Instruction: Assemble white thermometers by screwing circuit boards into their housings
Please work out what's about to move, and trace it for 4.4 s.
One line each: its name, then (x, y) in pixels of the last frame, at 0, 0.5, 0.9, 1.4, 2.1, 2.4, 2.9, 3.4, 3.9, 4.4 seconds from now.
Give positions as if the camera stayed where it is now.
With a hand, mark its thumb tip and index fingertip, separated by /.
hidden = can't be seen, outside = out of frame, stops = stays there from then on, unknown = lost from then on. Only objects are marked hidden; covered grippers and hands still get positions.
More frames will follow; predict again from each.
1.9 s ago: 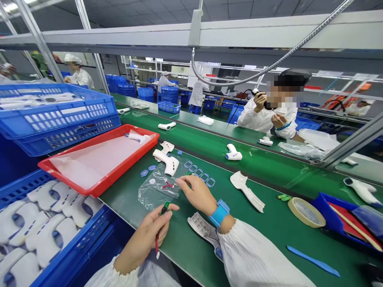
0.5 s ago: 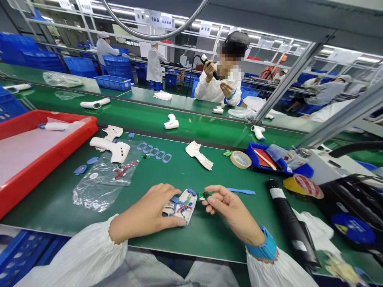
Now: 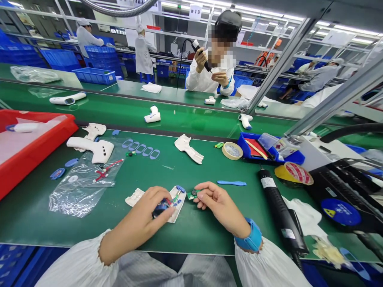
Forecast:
small green circuit board: (192, 195) (196, 201) (193, 204) (177, 199) (176, 192) (176, 192) (176, 192) (177, 191) stops
white housing half with blue trigger: (165, 203) (162, 207) (163, 203) (160, 202) (167, 202) (168, 202) (169, 202) (171, 203) (174, 198) (176, 197)
blue display module with circuit board: (162, 208) (160, 202) (160, 198) (161, 197) (159, 198) (159, 199) (160, 198) (162, 200) (168, 206) (169, 207)
left hand: (171, 208)/(173, 204) (167, 188)/(164, 197) (167, 183)/(166, 192) (169, 183)/(169, 191) (166, 182)/(166, 191) (166, 183)/(166, 191) (166, 183)/(166, 191) (167, 185)/(171, 189) (173, 198)/(178, 197) (173, 197)/(178, 197)
right hand: (196, 192)/(194, 190) (200, 204)/(194, 192) (194, 209)/(191, 201) (176, 206)/(178, 201) (178, 201)/(178, 196) (177, 200)/(177, 196) (178, 200)/(177, 196) (179, 200)/(178, 191) (179, 199)/(179, 190) (181, 203)/(181, 185)

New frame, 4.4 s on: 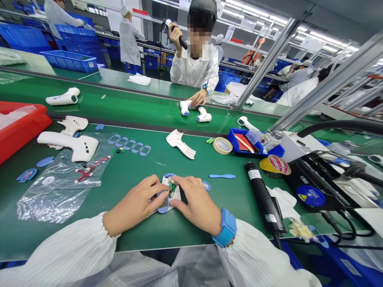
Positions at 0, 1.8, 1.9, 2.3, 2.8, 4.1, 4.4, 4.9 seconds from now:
black electric screwdriver: (264, 199) (256, 124) (262, 122) (249, 124) (265, 125) (226, 170) (225, 172) (223, 169)
right hand: (174, 199)/(174, 181) (259, 113)/(255, 114) (264, 112)/(258, 112) (253, 114)/(249, 115) (267, 112)/(261, 114) (229, 176)/(207, 158) (228, 178)/(206, 159) (223, 176)/(203, 160)

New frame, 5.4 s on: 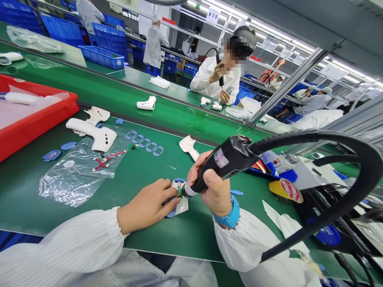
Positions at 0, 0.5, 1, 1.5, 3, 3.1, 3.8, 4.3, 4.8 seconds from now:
black electric screwdriver: (218, 166) (227, 169) (282, 152) (292, 150) hidden (321, 213) (244, 180) (216, 173) (204, 168)
blue display module with circuit board: (171, 210) (171, 208) (172, 204) hidden hidden hidden (169, 200) stops
left hand: (177, 199)/(178, 199) (177, 199)/(178, 200) (178, 202)/(183, 191) unknown
right hand: (206, 170)/(200, 167) (225, 172)/(214, 160) (288, 141)/(283, 141) (288, 138)/(284, 137) unknown

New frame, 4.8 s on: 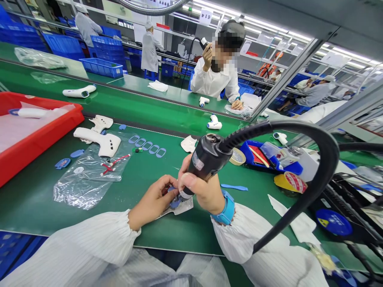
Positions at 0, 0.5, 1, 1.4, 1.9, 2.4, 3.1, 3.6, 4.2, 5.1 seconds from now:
small green circuit board: (185, 193) (185, 194) (185, 188) hidden hidden hidden (178, 198) (177, 197) (176, 196) (186, 195)
white housing half with blue trigger: (181, 205) (182, 204) (175, 210) (175, 211) (160, 202) (162, 204) (164, 216) (159, 228) (170, 207) (184, 223)
black electric screwdriver: (203, 165) (315, 243) (284, 236) (279, 232) stops
blue display module with circuit board: (174, 199) (175, 199) (171, 188) (166, 183) (159, 182) (161, 183) (167, 185) (174, 203) (186, 204) (204, 206)
left hand: (179, 189)/(179, 190) (179, 203)/(181, 184) (179, 192)/(181, 178) (166, 177)/(177, 174) (160, 176)/(168, 174) (163, 178)/(171, 178) (172, 184)/(173, 174) (183, 209)/(187, 191) (190, 230)/(198, 216) (185, 205)/(185, 190)
right hand: (179, 174)/(187, 175) (282, 234)/(287, 219) (289, 237)/(276, 221) (205, 181)/(197, 168) (191, 182)/(180, 184) (185, 185)/(182, 190) (189, 200)/(183, 188) (190, 200)/(183, 197) (188, 201)/(183, 206) (214, 182)/(212, 194)

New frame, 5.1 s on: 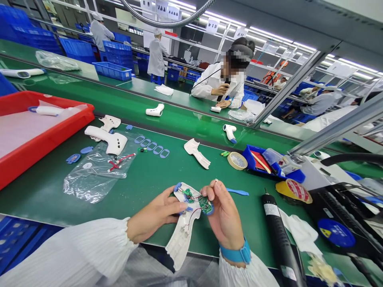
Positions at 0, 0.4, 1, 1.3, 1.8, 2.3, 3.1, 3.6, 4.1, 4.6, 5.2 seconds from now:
small green circuit board: (188, 195) (184, 185) (184, 186) (186, 187) (186, 188) (187, 189) (185, 176) hidden hidden hidden hidden
white housing half with blue trigger: (186, 221) (175, 206) (177, 201) (180, 199) (181, 198) (183, 198) (181, 196) (181, 189) (188, 189) stops
blue display module with circuit board: (205, 205) (197, 206) (192, 201) (192, 203) (193, 204) (193, 204) (200, 192) (200, 192) (202, 194) (203, 188) (201, 190)
left hand: (187, 204)/(187, 190) (185, 199)/(181, 170) (182, 198)/(181, 170) (183, 199)/(183, 171) (182, 200)/(184, 172) (183, 200)/(185, 173) (188, 190)/(174, 163) (187, 188)/(193, 177) (194, 180)/(200, 176) (200, 185)/(203, 178) (199, 195)/(202, 182)
right hand: (216, 182)/(213, 194) (197, 198)/(193, 199) (194, 192)/(191, 192) (193, 192)/(189, 195) (192, 191)/(191, 198) (192, 190)/(194, 200) (209, 189)/(196, 190) (198, 200)/(198, 185) (200, 202)/(200, 183) (205, 197)/(203, 186) (207, 198)/(201, 187)

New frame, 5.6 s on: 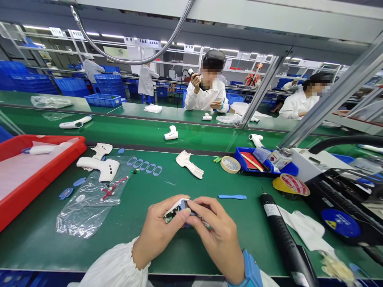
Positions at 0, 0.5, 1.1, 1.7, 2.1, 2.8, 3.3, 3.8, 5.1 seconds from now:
white housing half with blue trigger: (178, 210) (181, 213) (175, 212) (158, 201) (165, 196) (173, 199) (175, 198) (172, 189) (176, 202)
empty white housing half: (189, 165) (189, 165) (189, 165) (194, 160) (167, 211) (169, 206) (177, 208) (175, 199) (176, 209)
blue display module with circuit board: (185, 206) (181, 199) (168, 199) (149, 191) (157, 191) (170, 193) hidden hidden hidden
blue oval cap: hidden hidden (215, 207) (215, 207) (215, 207) (215, 207) (215, 207) (215, 207) (191, 207)
left hand: (188, 207)/(191, 201) (184, 206)/(184, 206) (172, 203)/(167, 203) (151, 196)/(154, 189) (147, 193)/(161, 186) (170, 209)/(164, 185) (169, 214)/(174, 197) (162, 195)/(164, 185) (181, 213)/(185, 202)
right hand: (192, 211)/(186, 202) (189, 224)/(186, 210) (179, 228)/(179, 207) (203, 170)/(201, 164) (195, 204)/(187, 203) (197, 205)/(201, 195) (187, 206)/(182, 193) (179, 201)/(181, 184) (190, 203)/(187, 199)

